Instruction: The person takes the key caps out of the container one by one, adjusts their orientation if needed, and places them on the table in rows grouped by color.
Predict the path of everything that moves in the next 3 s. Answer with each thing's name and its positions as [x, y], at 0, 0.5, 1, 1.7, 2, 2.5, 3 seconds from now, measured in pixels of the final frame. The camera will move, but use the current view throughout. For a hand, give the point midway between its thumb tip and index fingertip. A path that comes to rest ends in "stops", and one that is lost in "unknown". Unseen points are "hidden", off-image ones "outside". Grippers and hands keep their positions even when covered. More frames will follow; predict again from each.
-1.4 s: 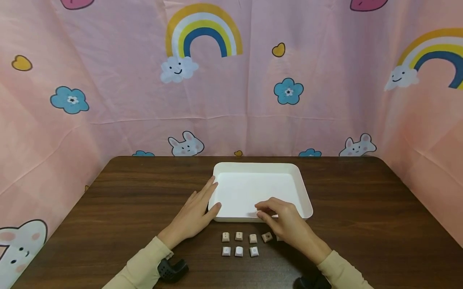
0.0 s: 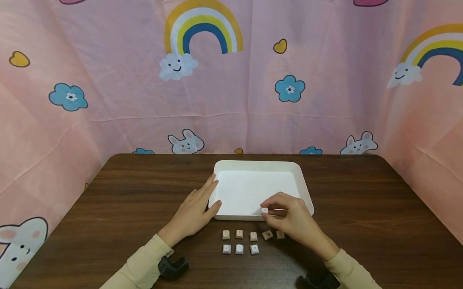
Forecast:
white key cap: [265, 210] [266, 215] [263, 225] [265, 236] [264, 240] [269, 246] [268, 249]
right hand: [256, 212] [257, 217] [254, 227] [255, 239] [256, 242] [258, 246] [259, 250]

